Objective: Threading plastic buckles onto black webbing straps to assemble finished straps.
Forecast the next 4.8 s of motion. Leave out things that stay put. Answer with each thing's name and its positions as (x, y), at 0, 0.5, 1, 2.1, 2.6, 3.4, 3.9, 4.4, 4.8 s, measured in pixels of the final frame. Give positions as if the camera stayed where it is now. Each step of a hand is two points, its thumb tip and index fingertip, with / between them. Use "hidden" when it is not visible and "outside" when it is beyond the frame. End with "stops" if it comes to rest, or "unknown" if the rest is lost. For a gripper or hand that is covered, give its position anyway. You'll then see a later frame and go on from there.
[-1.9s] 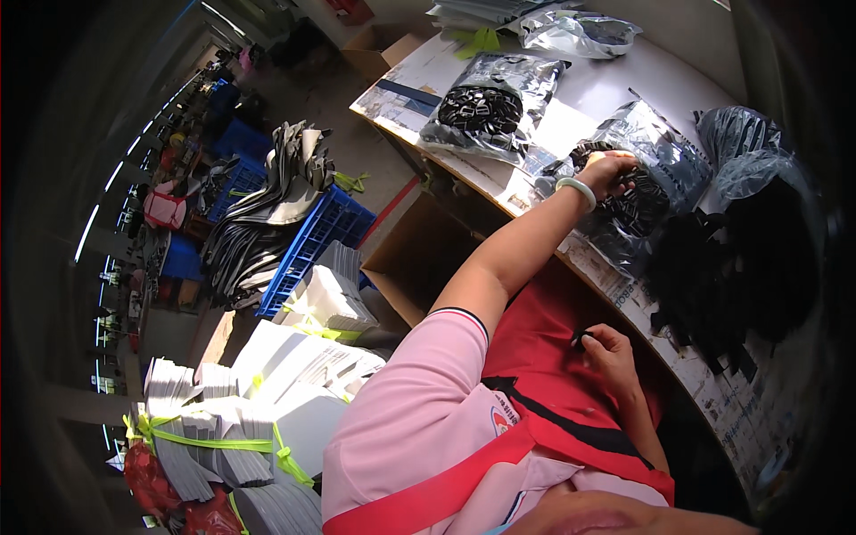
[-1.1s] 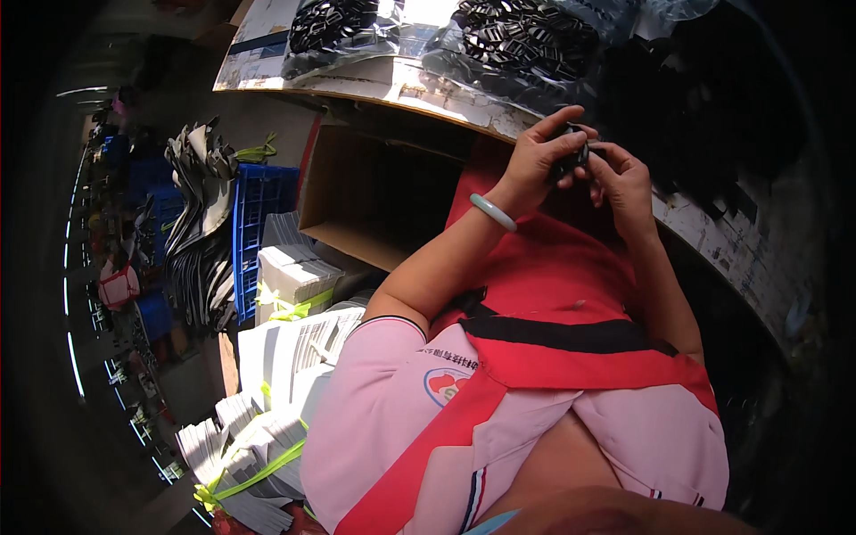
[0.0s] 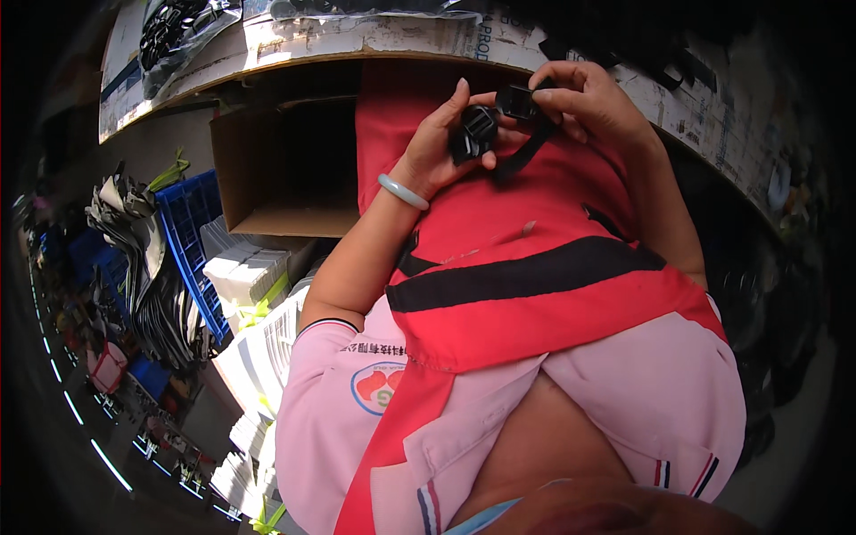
handful of black plastic buckles: (473, 134) (463, 144) (468, 158) (437, 117) (441, 115) (434, 134) (373, 182) (419, 147) (424, 128)
black webbing strap: (532, 142) (534, 163) (523, 172) (480, 113) (491, 105) (477, 130) (419, 145) hidden hidden
black plastic buckle: (516, 102) (514, 136) (518, 152) (484, 95) (470, 85) (480, 121) (419, 178) hidden hidden
left hand: (464, 81)/(510, 93) (470, 105)/(501, 113) (500, 137)/(504, 140) (464, 102)/(468, 89) (467, 90)/(467, 83) (466, 130)/(473, 123) (404, 173)/(406, 159) (454, 162)/(433, 90) (444, 120)/(460, 111)
right hand: (538, 97)/(533, 98) (533, 129)/(529, 129) (519, 125)/(515, 128) (496, 94)/(484, 91) (502, 95)/(496, 88) (491, 104)/(483, 104) (452, 128)/(450, 113) (428, 139)/(422, 131) (475, 89)/(478, 97)

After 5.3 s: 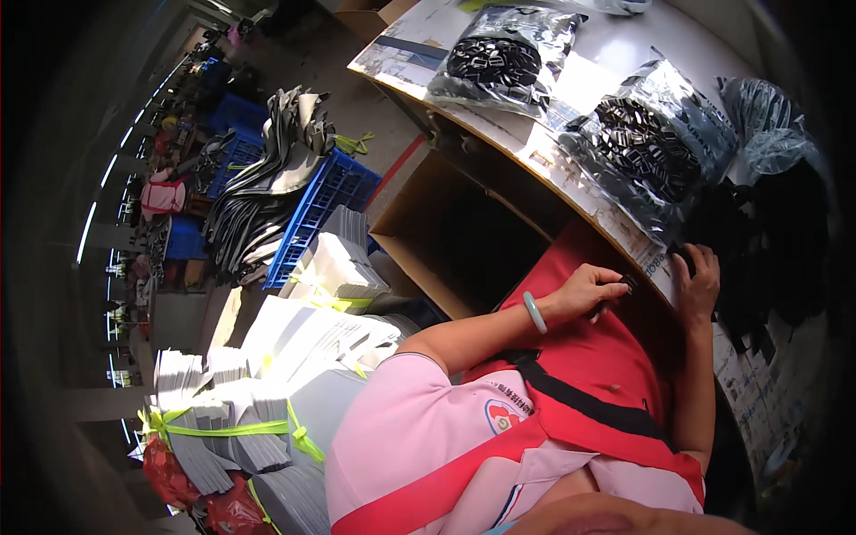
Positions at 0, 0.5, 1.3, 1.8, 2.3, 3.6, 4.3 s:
handful of black plastic buckles: (598, 306) (607, 301) (599, 271) (589, 293) (596, 299) (466, 260) (590, 305)
black webbing strap: hidden hidden (643, 312) (630, 314) (627, 297) (512, 240) hidden
black plastic buckle: (627, 282) (632, 277) (630, 264) (625, 272) (627, 275) (506, 253) hidden
left hand: (625, 286)/(623, 296) (634, 275)/(635, 287) (623, 276)/(627, 266) (615, 275)/(620, 278) (621, 278)/(624, 272) (486, 239)/(492, 224) (614, 288)/(611, 296)
right hand: (684, 258)/(689, 248) (698, 247)/(700, 240) (643, 272)/(636, 281) (636, 280)/(628, 276) (637, 290)/(639, 288) (631, 292)/(635, 285) (650, 288)/(648, 271)

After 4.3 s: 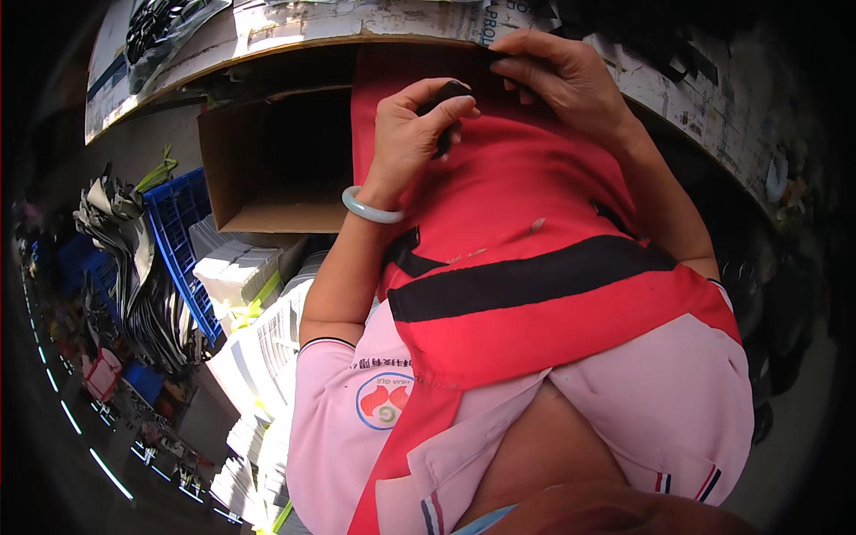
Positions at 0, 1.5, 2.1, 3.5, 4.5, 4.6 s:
handful of black plastic buckles: (441, 131) (438, 130) (417, 119) (279, 187) (452, 159) (452, 157)
black webbing strap: (506, 59) (479, 88) (475, 111) (302, 133) hidden hidden
black plastic buckle: (453, 92) (452, 80) (463, 93) (305, 152) hidden hidden
left hand: (457, 92)/(462, 101) (449, 87)/(454, 82) (456, 108)/(456, 91) (318, 161)/(287, 134) (464, 109)/(478, 134) (467, 116)/(476, 142)
right hand: (506, 63)/(489, 44) (491, 83)/(487, 82) (487, 85)/(477, 83) (450, 108)/(443, 93) (490, 117)/(479, 108) (491, 121)/(479, 110)

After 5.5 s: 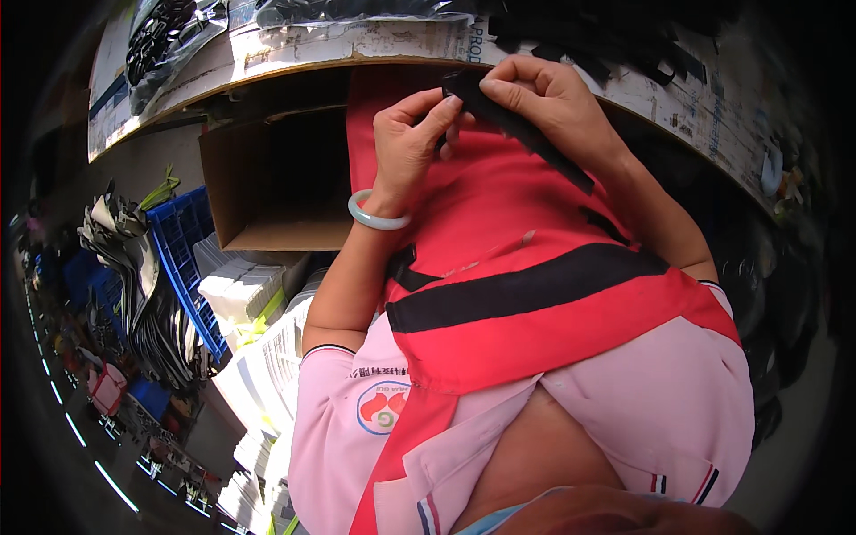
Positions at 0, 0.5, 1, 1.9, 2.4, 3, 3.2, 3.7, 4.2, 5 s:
handful of black plastic buckles: (439, 136) (431, 138) (424, 139) (416, 142) (401, 142) (385, 143) (410, 150) (421, 159) (429, 159) hidden
black webbing strap: (527, 134) (506, 135) (500, 132) (464, 140) (438, 145) hidden hidden hidden hidden hidden
black plastic buckle: (455, 86) (456, 89) (460, 90) (462, 121) (432, 176) hidden hidden hidden hidden hidden
black webbing strap: hidden hidden hidden hidden hidden hidden (495, 33) (474, 132) (460, 119) (452, 132)
black plastic buckle: hidden hidden hidden hidden hidden (394, 123) (412, 114) (432, 122) (444, 115) (449, 122)
left hand: (454, 102)/(462, 98) (454, 111)/(450, 96) (448, 111)/(455, 100) (453, 132)/(461, 119) (416, 183)/(425, 170) (397, 128)/(398, 101) (412, 116)/(424, 110) (411, 115)/(435, 121) (432, 122)/(451, 125) (443, 133)/(444, 117)
right hand: (487, 85)/(482, 94) (480, 96)/(477, 116) (478, 89)/(463, 92) (478, 105)/(477, 114) (457, 122)/(461, 112) (547, 10)/outside (517, 37)/(506, 16) (457, 111)/(451, 119) (460, 109)/(455, 103) (460, 106)/(456, 115)

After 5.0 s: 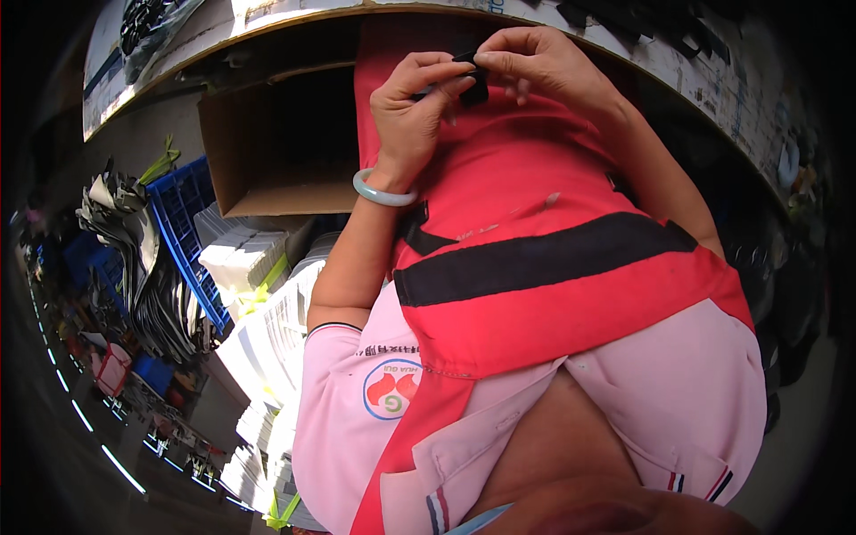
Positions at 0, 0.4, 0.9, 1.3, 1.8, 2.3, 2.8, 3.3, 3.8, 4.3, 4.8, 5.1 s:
black webbing strap: hidden hidden hidden hidden (537, 40) (516, 110) (519, 101) (509, 90) (498, 83) (503, 81) (503, 92) (480, 49)
black plastic buckle: hidden hidden (288, 148) (345, 104) (420, 65) (449, 68) (456, 68) (458, 66) (449, 56) (459, 55) (464, 52) (452, 45)
left hand: (464, 83)/(465, 66) (461, 95)/(462, 80) (287, 152)/(279, 144) (349, 105)/(348, 83) (422, 59)/(418, 51) (456, 84)/(453, 62) (462, 80)/(464, 62) (458, 79)/(462, 62) (454, 71)/(457, 60) (461, 76)/(462, 59) (445, 66)/(461, 59) (444, 49)/(452, 45)
right hand: (483, 56)/(478, 66) (481, 54)/(488, 47) outside outside (518, 15)/(496, 0) (470, 70)/(470, 84) (471, 57)/(473, 76) (480, 45)/(462, 32) (478, 55)/(464, 43) (480, 45)/(467, 31) (481, 44)/(466, 50) (504, 44)/(488, 33)

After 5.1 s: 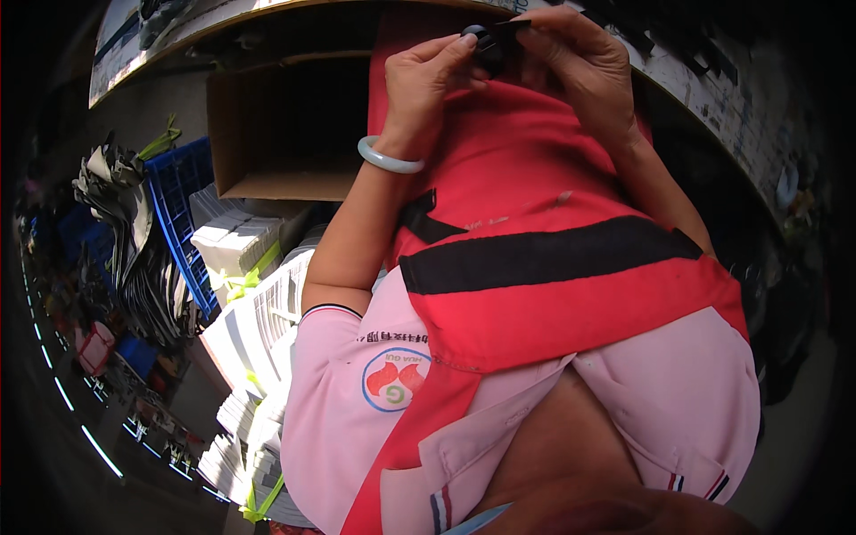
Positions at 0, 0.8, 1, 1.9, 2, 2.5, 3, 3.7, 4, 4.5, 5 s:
black webbing strap: (503, 45) (494, 87) (495, 85) hidden hidden hidden hidden hidden hidden hidden hidden
black plastic buckle: (476, 39) (495, 78) (497, 83) hidden hidden hidden hidden hidden hidden hidden hidden
handful of black plastic buckles: hidden hidden hidden hidden hidden outside outside (494, 72) (480, 83) (481, 69) (471, 65)
black plastic buckle: hidden hidden hidden hidden hidden hidden hidden (540, 33) (524, 32) (510, 22) (509, 25)
left hand: (467, 43)/(473, 40) (483, 92)/(491, 74) (484, 94)/(494, 77) outside outside outside unknown
right hand: (529, 42)/(515, 30) (507, 59)/(499, 59) (513, 56)/(508, 52) (484, 116)/(476, 107) (490, 109)/(481, 100) (489, 109)/(480, 100) (487, 95)/(478, 89) (551, 16)/(542, 29) (540, 34)/(529, 40) (559, 8)/(565, 0) outside

